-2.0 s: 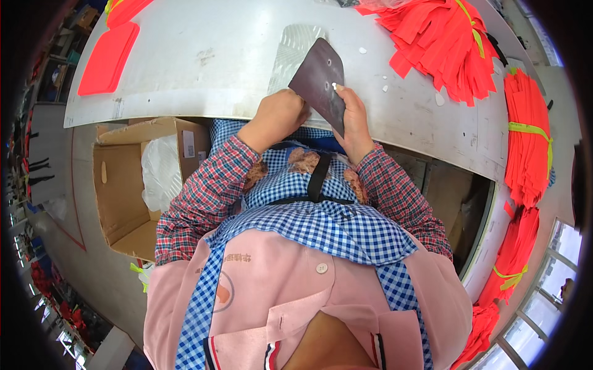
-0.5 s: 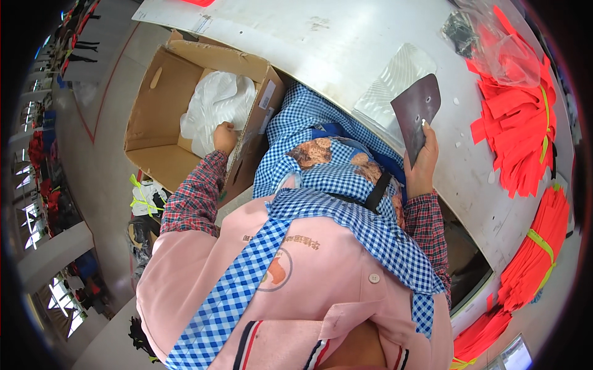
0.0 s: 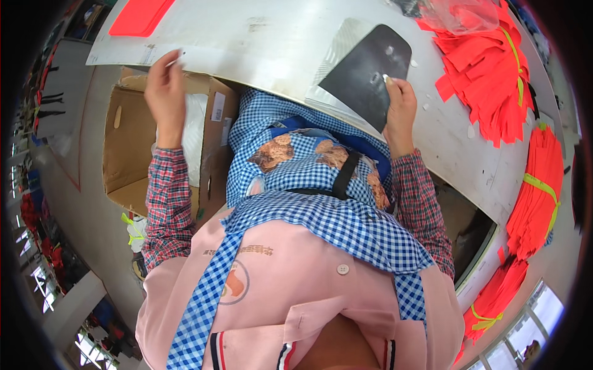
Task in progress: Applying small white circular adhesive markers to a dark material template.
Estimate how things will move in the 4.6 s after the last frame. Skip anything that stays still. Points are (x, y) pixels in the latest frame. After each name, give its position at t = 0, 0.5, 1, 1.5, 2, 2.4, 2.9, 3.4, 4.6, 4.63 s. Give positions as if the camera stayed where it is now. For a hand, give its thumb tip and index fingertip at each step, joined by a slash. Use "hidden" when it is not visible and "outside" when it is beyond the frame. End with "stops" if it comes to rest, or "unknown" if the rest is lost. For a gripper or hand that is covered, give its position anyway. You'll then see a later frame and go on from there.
dark template with two slots: (371, 76) (357, 66) stops
small white chalk piece: (385, 78) (360, 70) (373, 79) (373, 80) (365, 74) (351, 76) (349, 74) (349, 74) (358, 44) (358, 44)
left hand: (180, 64)/(179, 53) (333, 111)/(334, 84) (326, 106)/(329, 83) (339, 78)/(333, 51) (339, 75)/(343, 56) stops
right hand: (388, 80)/(387, 81) (364, 73)/(367, 74) (375, 82)/(377, 84) (374, 83)/(376, 86) (369, 78)/(370, 79) (354, 78)/(357, 79) (351, 75)/(357, 77) (348, 76)/(354, 82) (359, 40)/(365, 49) (359, 42)/(365, 49)

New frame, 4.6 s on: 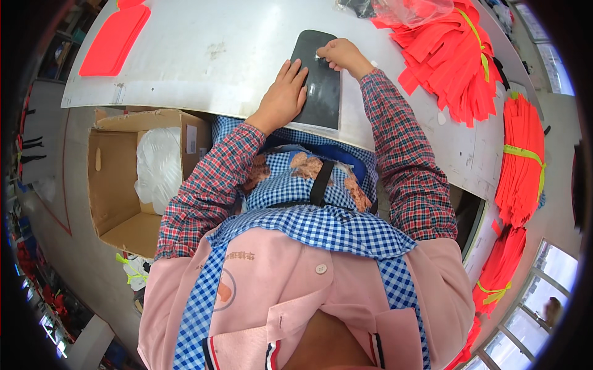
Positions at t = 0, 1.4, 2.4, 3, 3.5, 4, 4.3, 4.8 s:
dark template with two slots: (318, 79) (360, 81) (339, 90) (334, 92) (337, 93) (335, 94) (336, 94) (315, 76)
small white chalk piece: (318, 55) (370, 81) (347, 94) (343, 96) (346, 98) (347, 100) (352, 96) (316, 82)
translucent white sheet: hidden (318, 80) (312, 65) (281, 27) (110, 142) (161, 157) (163, 163) (163, 163)
left hand: (305, 89)/(306, 70) (299, 100)/(299, 92) (312, 117)/(308, 98) (210, 33)/(213, 38) (130, 167)/(129, 172) (184, 178)/(178, 176) (150, 144)/(141, 138) (300, 119)/(294, 87)
right hand: (318, 52)/(325, 58) (375, 83)/(368, 81) (353, 96)/(345, 93) (348, 100)/(340, 96) (350, 100)/(342, 98) (351, 100)/(343, 97) (357, 98)/(351, 97) (319, 85)/(323, 85)

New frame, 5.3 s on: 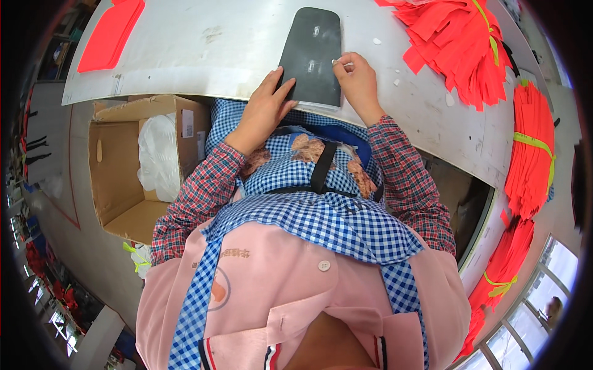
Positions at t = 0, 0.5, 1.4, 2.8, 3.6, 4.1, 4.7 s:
small white chalk piece: (334, 62) (341, 62) (338, 61) (316, 62) (315, 66) (316, 64) (320, 31)
left hand: (293, 102)/(294, 80) (293, 94)/(286, 69) (301, 62)/(302, 44) (304, 63)/(304, 45) unknown
right hand: (336, 64)/(340, 66) (341, 65)/(344, 67) (343, 61)/(338, 63) (317, 61)/(318, 64) (317, 69)/(321, 70) (317, 66)/(322, 69) (321, 29)/(326, 34)

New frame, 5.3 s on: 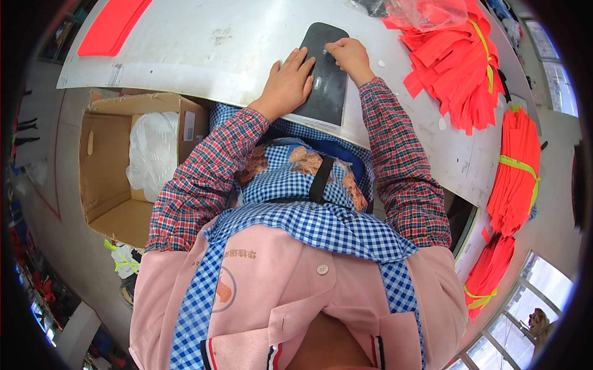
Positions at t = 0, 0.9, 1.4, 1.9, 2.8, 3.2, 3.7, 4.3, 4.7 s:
dark template with two slots: (324, 75) (324, 75) (361, 67) (370, 80) (348, 86) (348, 86) (347, 87) stops
small white chalk piece: (325, 47) (337, 58) (359, 69) (369, 87) (352, 92) (349, 93) (348, 94) (351, 95) (355, 96)
translucent white sheet: hidden hidden (319, 73) (319, 71) (313, 57) (314, 62) (223, 6) (122, 140) (159, 141)
right hand: (325, 46)/(332, 53) (340, 60)/(343, 62) (356, 71)/(356, 74) (374, 90)/(366, 88) (359, 94)/(352, 92) (355, 97)/(346, 92) (352, 99)/(344, 94) (354, 96)/(345, 93) (358, 96)/(349, 92)

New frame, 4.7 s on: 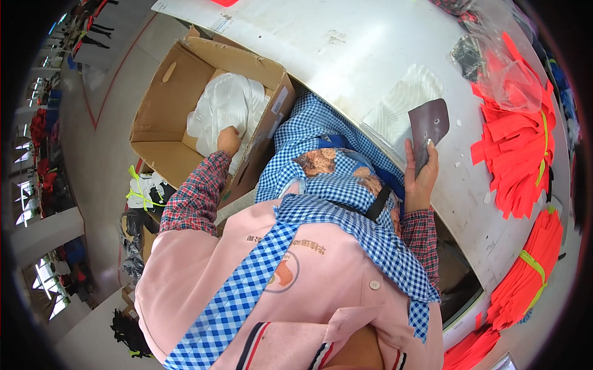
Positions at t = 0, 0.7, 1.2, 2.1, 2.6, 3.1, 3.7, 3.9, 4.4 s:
dark template with two slots: (428, 128) (416, 112) (418, 112) (421, 113) (422, 113) (423, 113) (423, 109) stops
small white chalk piece: (430, 142) (413, 116) (420, 123) (422, 126) (421, 124) (422, 123) (403, 113) stops
left hand: (237, 136)/(235, 134) (373, 114)/(378, 84) (374, 135)/(384, 119) (394, 114)/(394, 88) (396, 114)/(398, 91) (399, 106)/(401, 84) unknown
right hand: (433, 143)/(425, 136) (415, 119)/(416, 121) (422, 125)/(423, 128) (422, 129)/(423, 132) (423, 127)/(424, 127) (422, 127)/(423, 129) (404, 116)/(404, 118) (403, 113)/(407, 117) (402, 114)/(403, 122)

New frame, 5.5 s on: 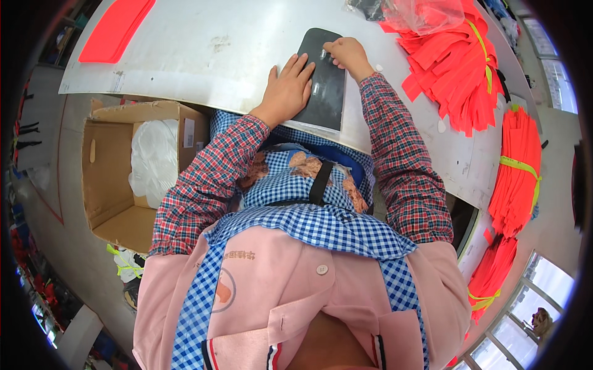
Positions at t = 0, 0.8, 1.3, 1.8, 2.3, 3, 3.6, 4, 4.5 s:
dark template with two slots: (321, 79) (321, 79) (327, 76) (346, 54) (401, 83) (395, 87) (388, 96) (338, 102) (338, 96)
small white chalk piece: (324, 48) (333, 65) (334, 69) (339, 66) (400, 86) (399, 85) (387, 93) (339, 99) (340, 98)
translucent white sheet: hidden hidden hidden hidden (316, 77) (316, 77) (319, 77) (325, 63) (304, 64)
right hand: (322, 45)/(329, 55) (337, 65)/(341, 67) (335, 71)/(338, 71) (339, 70)/(340, 72) (401, 88)/(401, 90) (401, 87)/(400, 89) (390, 96)/(383, 92) (345, 101)/(333, 98) (344, 101)/(330, 97)

